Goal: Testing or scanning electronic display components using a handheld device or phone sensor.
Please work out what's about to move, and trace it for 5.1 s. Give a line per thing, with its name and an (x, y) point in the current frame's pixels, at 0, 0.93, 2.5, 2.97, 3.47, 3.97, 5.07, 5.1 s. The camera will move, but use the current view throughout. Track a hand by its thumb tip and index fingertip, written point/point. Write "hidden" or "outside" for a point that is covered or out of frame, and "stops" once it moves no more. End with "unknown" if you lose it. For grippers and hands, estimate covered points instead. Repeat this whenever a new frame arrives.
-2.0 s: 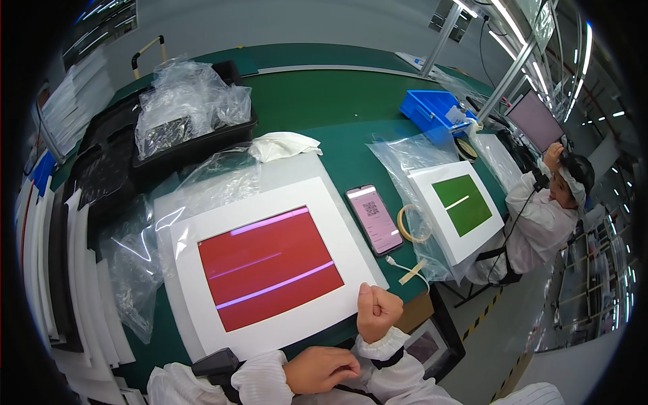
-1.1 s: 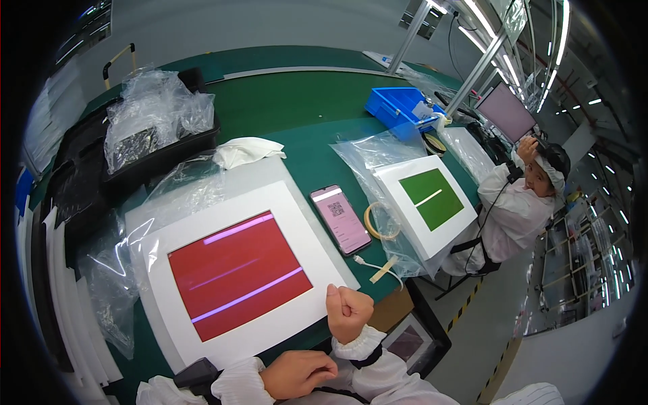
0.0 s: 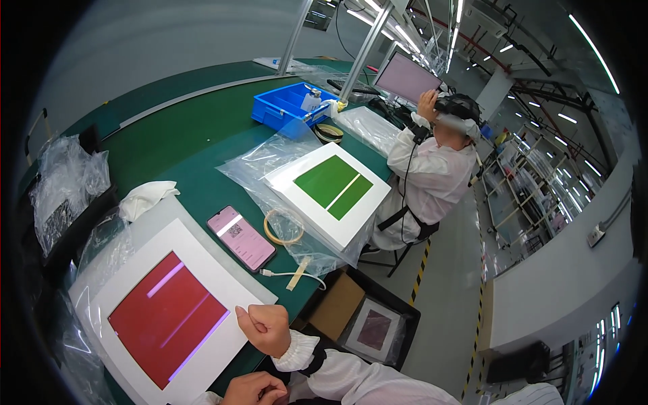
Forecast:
left hand: (281, 390)/(279, 389) (289, 389)/(289, 386) (291, 388)/(293, 383) (290, 389)/(292, 386) (290, 389)/(292, 385) (289, 390)/(291, 385) (293, 388)/(295, 384) (294, 388)/(296, 384)
right hand: (237, 308)/(263, 327) (253, 304)/(273, 324) unknown

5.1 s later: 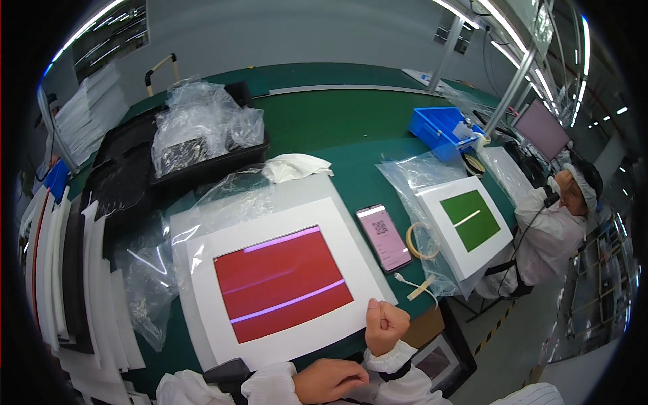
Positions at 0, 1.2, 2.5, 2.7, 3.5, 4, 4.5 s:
left hand: (363, 385)/(365, 382) (348, 370)/(348, 369) (350, 367)/(351, 366) (345, 370)/(345, 370) (353, 383)/(356, 380) (363, 384)/(362, 383) (361, 385)/(362, 382)
right hand: (371, 300)/(381, 324) (377, 282)/(380, 297) (383, 276)/(387, 293) (379, 279)/(382, 295) (384, 291)/(393, 314) (394, 290)/(402, 313) (392, 290)/(401, 313)

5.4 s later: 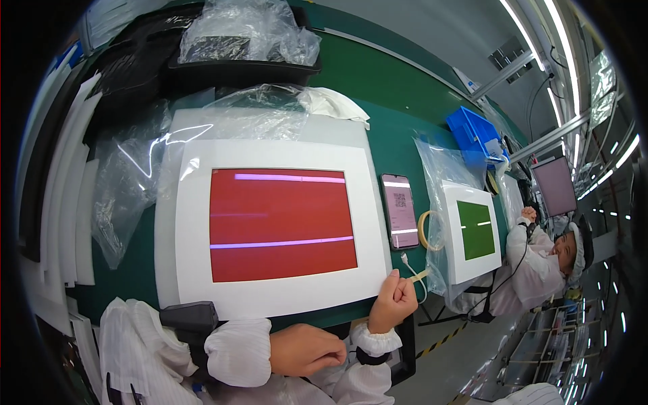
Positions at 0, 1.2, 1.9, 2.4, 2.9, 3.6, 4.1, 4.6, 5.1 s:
white charging cable: (414, 272) (414, 272) (414, 272) (414, 272) (414, 272) (431, 270) (432, 267) (423, 258) (411, 254)

